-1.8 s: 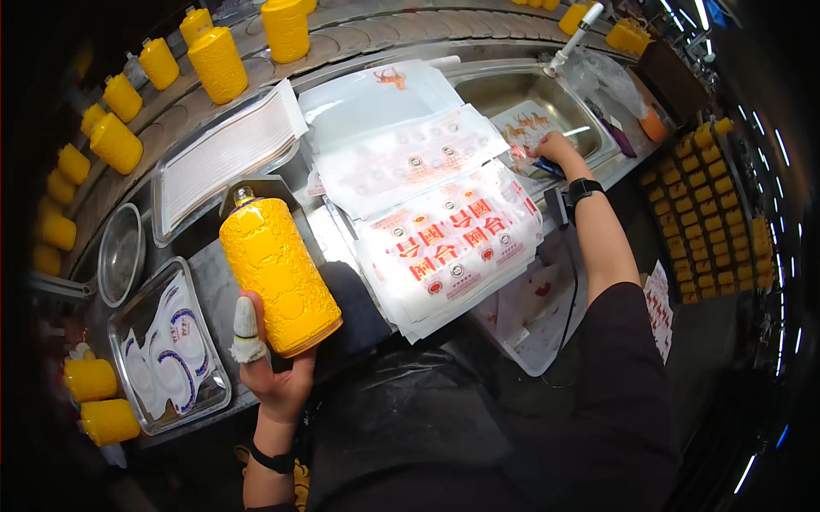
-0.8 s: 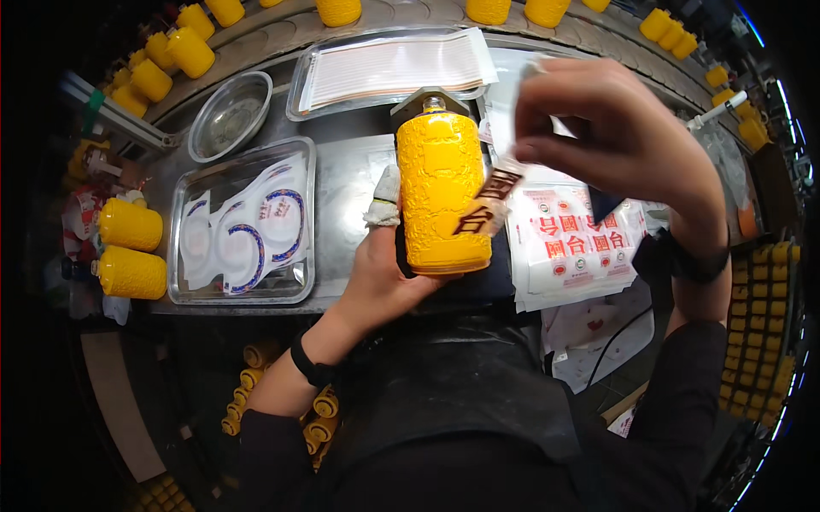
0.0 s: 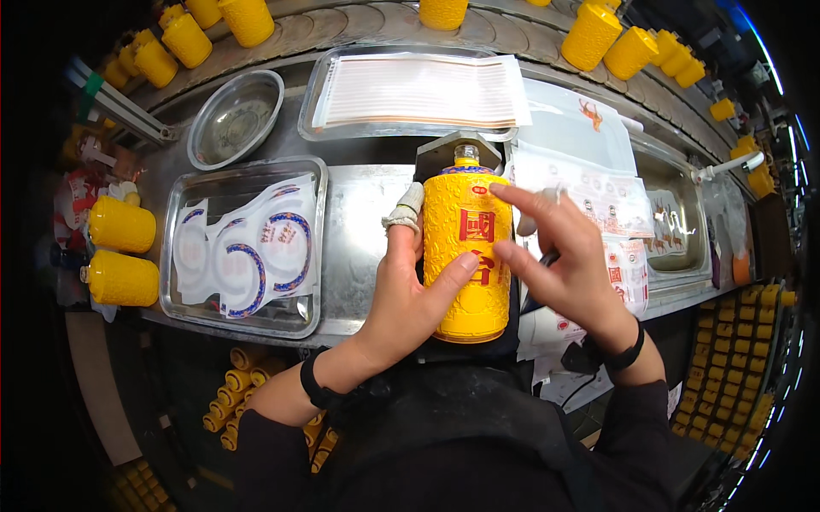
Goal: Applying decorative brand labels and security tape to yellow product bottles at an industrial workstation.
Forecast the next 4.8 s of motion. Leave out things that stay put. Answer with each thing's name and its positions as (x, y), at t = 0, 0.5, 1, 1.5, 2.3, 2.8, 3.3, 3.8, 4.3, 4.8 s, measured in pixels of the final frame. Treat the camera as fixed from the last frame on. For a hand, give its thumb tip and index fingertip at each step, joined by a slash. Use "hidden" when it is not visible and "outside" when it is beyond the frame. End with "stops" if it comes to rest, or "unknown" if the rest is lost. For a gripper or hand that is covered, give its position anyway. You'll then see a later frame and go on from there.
left hand: (474, 255)/(444, 211) (470, 260)/(434, 197) (467, 262)/(431, 196) (460, 258)/(429, 193) (466, 274)/(426, 196) (468, 276)/(428, 198) unknown
right hand: (501, 245)/(500, 191) (499, 251)/(486, 196) (502, 267)/(488, 204) (500, 268)/(486, 203) (497, 271)/(491, 194) (495, 279)/(485, 210) (494, 278)/(485, 208) (493, 278)/(484, 208) (506, 257)/(507, 183) (504, 253)/(512, 192)

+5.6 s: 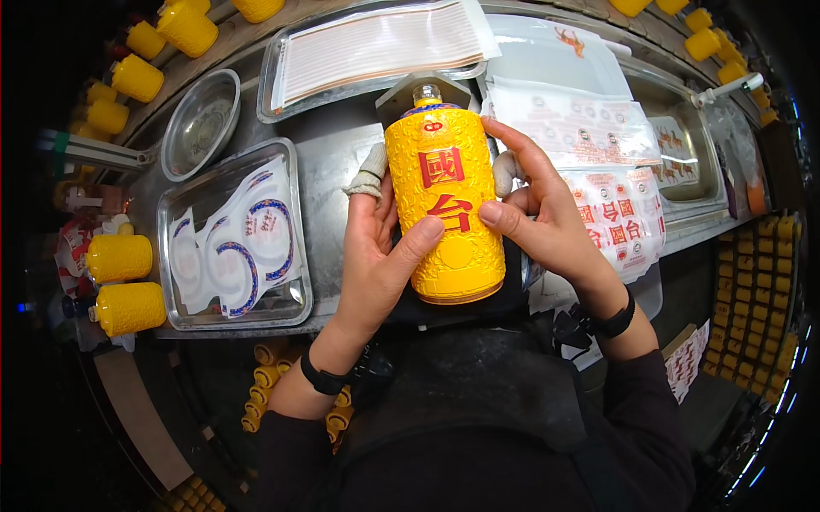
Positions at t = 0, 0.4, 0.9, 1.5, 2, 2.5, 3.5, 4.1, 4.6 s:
dark blue squeegee card: hidden hidden hidden hidden hidden hidden (503, 215) (464, 68) (493, 98)
right hand: (483, 210)/(488, 130) (484, 210)/(490, 130) (489, 191)/(487, 127) (485, 195)/(485, 127) (485, 219)/(489, 136) (488, 221)/(489, 137) (504, 217)/(499, 177) (453, 87)/(437, 45) (490, 127)/(471, 95)

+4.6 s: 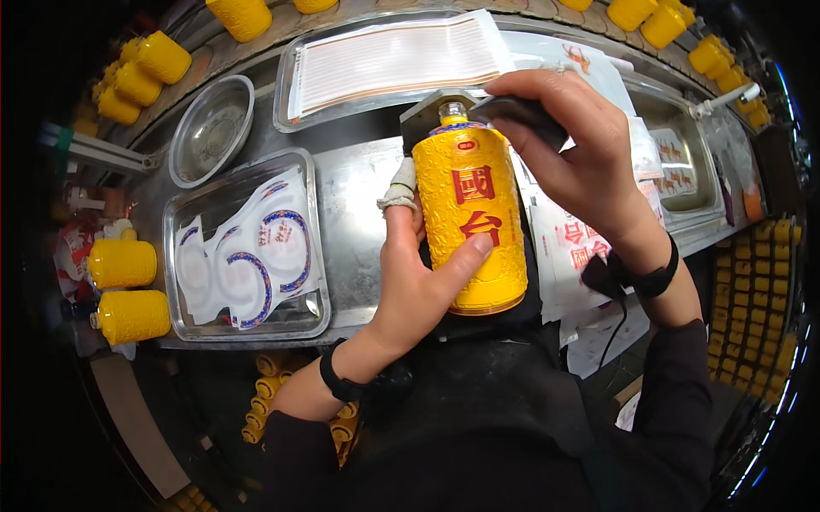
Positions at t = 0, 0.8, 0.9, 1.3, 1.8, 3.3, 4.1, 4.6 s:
dark blue squeegee card: (520, 119) (487, 231) (498, 291) (545, 232) (545, 229) (534, 276) (557, 238) (545, 226)
left hand: (486, 239)/(440, 174) (439, 236)/(424, 176) (443, 234)/(426, 176) (460, 237)/(425, 180) (463, 269)/(431, 194) (475, 274)/(476, 226) (489, 304)/(492, 263) (459, 231)/(455, 191)
right hand: (514, 145)/(501, 116) (511, 288)/(493, 276) (509, 289)/(506, 270) (539, 221)/(553, 200) (544, 197)/(559, 186) (510, 221)/(516, 220) (547, 237)/(562, 203) (534, 227)/(551, 195)

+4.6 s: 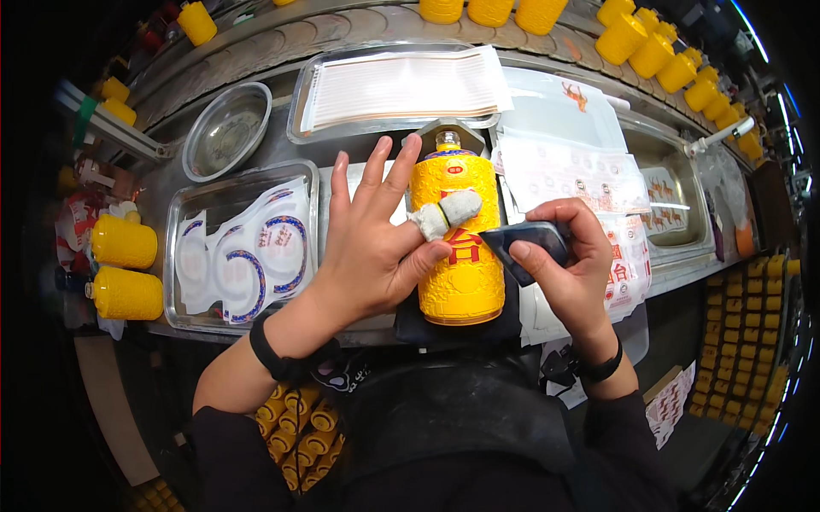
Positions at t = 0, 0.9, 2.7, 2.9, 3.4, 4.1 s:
dark blue squeegee card: (525, 246) (510, 251) (498, 293) (519, 217) (587, 219) (587, 177)
left hand: (445, 246)/(446, 210) (433, 254)/(438, 226) (429, 265)/(418, 209) (436, 261)/(414, 202) (403, 271)/(382, 210) (384, 258)/(369, 209)
right hand: (515, 246)/(532, 218) (503, 248)/(515, 221) (497, 292)/(498, 277) (514, 216)/(527, 195) (590, 195)/(586, 198) (561, 162)/(569, 140)

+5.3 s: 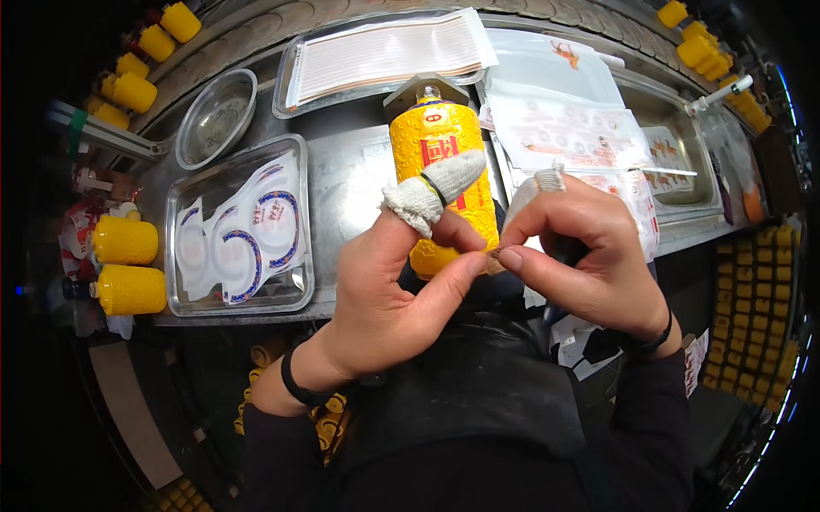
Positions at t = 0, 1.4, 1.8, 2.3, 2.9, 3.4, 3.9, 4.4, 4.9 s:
small decal with green seal and text: (493, 261) (454, 243) (455, 244) (455, 244) (455, 244) (452, 245) (455, 244) (461, 243) (463, 242)
left hand: (458, 266)/(439, 167) (438, 253)/(399, 179) (433, 257)/(397, 184) unknown
right hand: (521, 249)/(522, 238) (478, 253)/(506, 229) (482, 253)/(505, 232) (480, 254)/(505, 232) (488, 248)/(504, 230) (495, 249)/(503, 228) stops

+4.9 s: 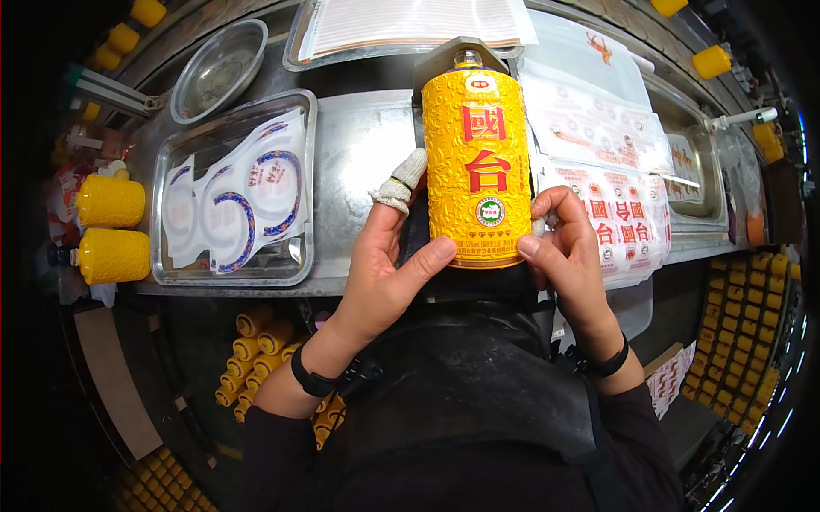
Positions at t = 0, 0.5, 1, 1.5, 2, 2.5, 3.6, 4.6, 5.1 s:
dark blue squeegee card: hidden hidden (545, 234) (556, 178) (524, 237) (467, 287) (550, 252) (533, 299) (536, 283)
small decal with green seal and text: (489, 227) (485, 226) (487, 223) (491, 227) (490, 226) (484, 225) (475, 217) (480, 217) (483, 212)
left hand: (456, 243)/(424, 161) (454, 245)/(422, 161) (471, 247)/(429, 160) (473, 250)/(430, 161) (469, 251)/(430, 162) (435, 238)/(425, 161) (486, 280)/(480, 218) (441, 290)/(437, 239) (482, 249)/(461, 213)
right hand: (520, 243)/(537, 215) (537, 229)/(539, 219) (534, 249)/(555, 202) (543, 183)/(553, 143) (534, 244)/(530, 222) (481, 323)/(471, 314) (558, 240)/(555, 225) (510, 230)/(530, 218) (522, 224)/(528, 217)

